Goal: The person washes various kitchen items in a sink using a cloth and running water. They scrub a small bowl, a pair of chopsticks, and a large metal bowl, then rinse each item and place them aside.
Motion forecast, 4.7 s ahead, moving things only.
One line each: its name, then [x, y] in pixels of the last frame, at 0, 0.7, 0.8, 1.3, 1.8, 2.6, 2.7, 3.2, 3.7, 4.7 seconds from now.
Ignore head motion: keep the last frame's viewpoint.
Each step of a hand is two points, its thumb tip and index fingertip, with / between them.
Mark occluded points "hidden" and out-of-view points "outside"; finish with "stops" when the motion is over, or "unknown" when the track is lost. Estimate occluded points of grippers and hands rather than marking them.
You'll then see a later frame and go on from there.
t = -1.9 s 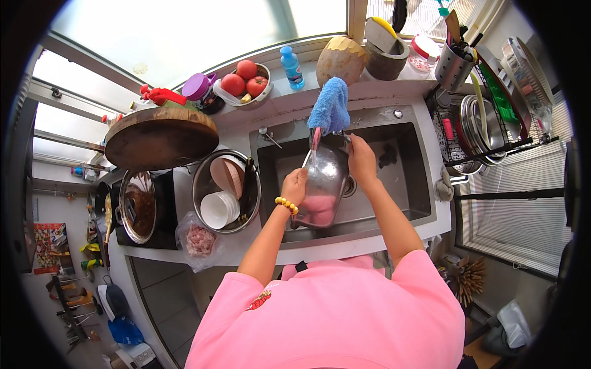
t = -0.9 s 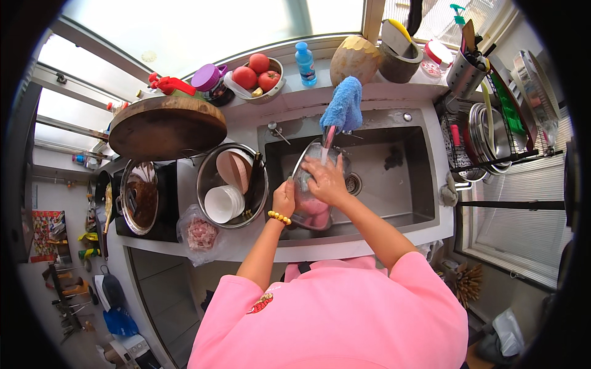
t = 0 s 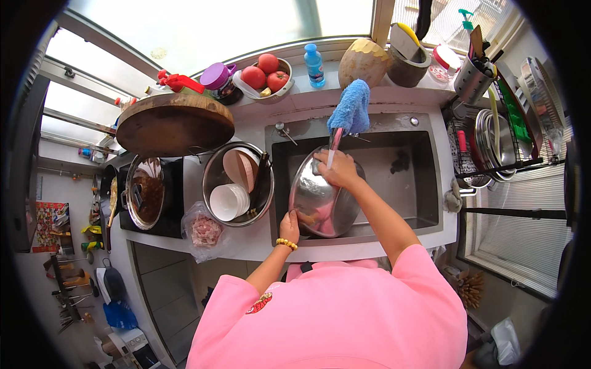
large steel basin: [326, 192] [330, 193] [332, 193] [324, 190] [319, 188] [335, 183] [332, 183] [340, 188] [338, 187] [344, 186]
grey dishcloth: [322, 163] [322, 173] [324, 172] [331, 170] [351, 170] [370, 187] [372, 189] [379, 214] [362, 193] hidden
left hand: [294, 207]/[297, 208] [302, 170]/[300, 178] [302, 171]/[301, 179] [286, 186]/[291, 190] [281, 186]/[286, 191] [347, 199]/[337, 199] [346, 209]/[336, 208] [346, 195]/[349, 192] [327, 178]/[323, 168] [313, 186]/[310, 195]
right hand: [322, 169]/[319, 158] [321, 186]/[315, 173] [323, 184]/[317, 172] [321, 181]/[325, 161] [344, 178]/[349, 165] [374, 178]/[360, 177] [378, 178]/[364, 178] [385, 196]/[385, 194] [368, 184]/[366, 177] [319, 213]/[315, 210]

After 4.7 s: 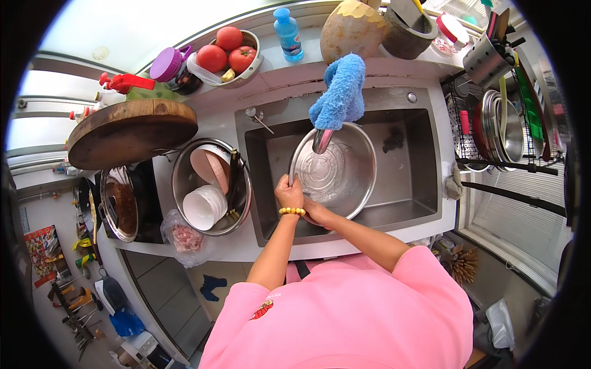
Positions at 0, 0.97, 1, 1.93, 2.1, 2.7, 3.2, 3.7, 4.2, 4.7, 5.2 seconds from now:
large steel basin: [332, 173] [331, 177] [330, 177] [324, 183] [324, 184] [326, 178] [326, 181] [339, 182] [339, 179] [328, 181] [328, 180]
grey dishcloth: hidden [329, 167] [309, 177] [371, 168] [372, 168] [373, 167] [408, 155] [379, 157] [387, 164] [401, 167] [401, 167]
left hand: [296, 176]/[294, 186] [291, 186]/[292, 193] [290, 183]/[291, 192] [283, 192]/[283, 198] [289, 193]/[286, 196] [289, 189]/[283, 198] [289, 192]/[283, 203] [289, 192]/[279, 205] [299, 186]/[293, 195] [293, 198]/[291, 197] [304, 198]/[298, 206]
right hand: [305, 202]/[301, 197] [325, 186]/[319, 170] [318, 190]/[309, 175] [371, 174]/[377, 167] [363, 177]/[369, 169] [367, 170]/[372, 164] [399, 170]/[405, 157] [379, 171]/[378, 160] [382, 168]/[386, 161] [372, 159]/[377, 152] [360, 166]/[363, 162]

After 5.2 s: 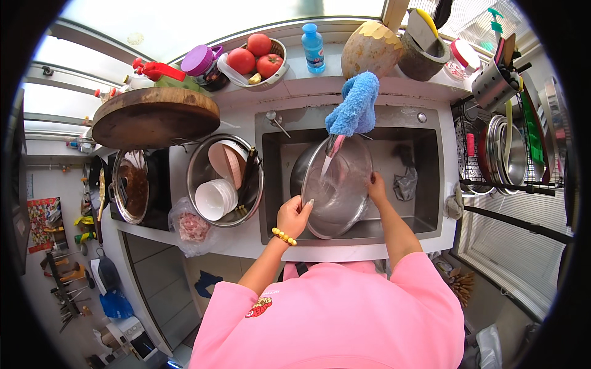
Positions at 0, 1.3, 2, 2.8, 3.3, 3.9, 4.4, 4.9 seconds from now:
large steel basin: [334, 185] [337, 179] [326, 186] [312, 195] stops
smaller steel basin: [224, 180] [224, 180] [224, 180] [225, 180] [280, 183] [334, 183] stops
left hand: [310, 202]/[304, 209] [314, 184]/[321, 181] [299, 198]/[285, 190] [234, 214]/[232, 206] [275, 223]/[265, 212] [316, 205]/[305, 199] [319, 170]/[326, 170] [319, 157]/[329, 158]
right hand: [366, 179]/[369, 176] [371, 203]/[380, 212] [373, 170]/[376, 166] [260, 185]/[261, 185] [322, 205]/[325, 204] [357, 205]/[360, 204] [343, 184]/[340, 183] [325, 152]/[322, 166]

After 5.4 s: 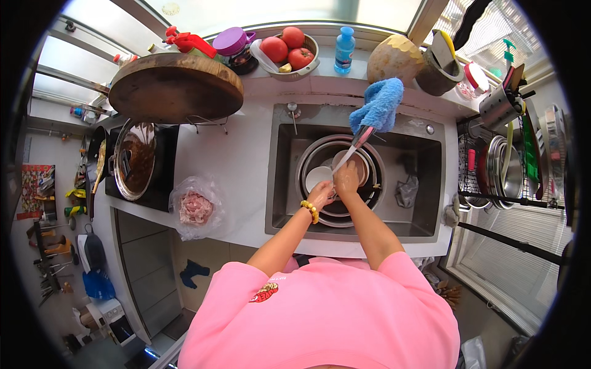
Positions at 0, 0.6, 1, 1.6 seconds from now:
small white bowl: [319, 180] [321, 178] [342, 168] [343, 170]
left hand: [330, 183]/[333, 182] [319, 185]/[309, 174] [339, 182]/[329, 173] [341, 179]/[332, 177]
right hand: [339, 164]/[340, 166] [339, 179]/[338, 174] [350, 175]/[351, 160] [349, 183]/[350, 160]

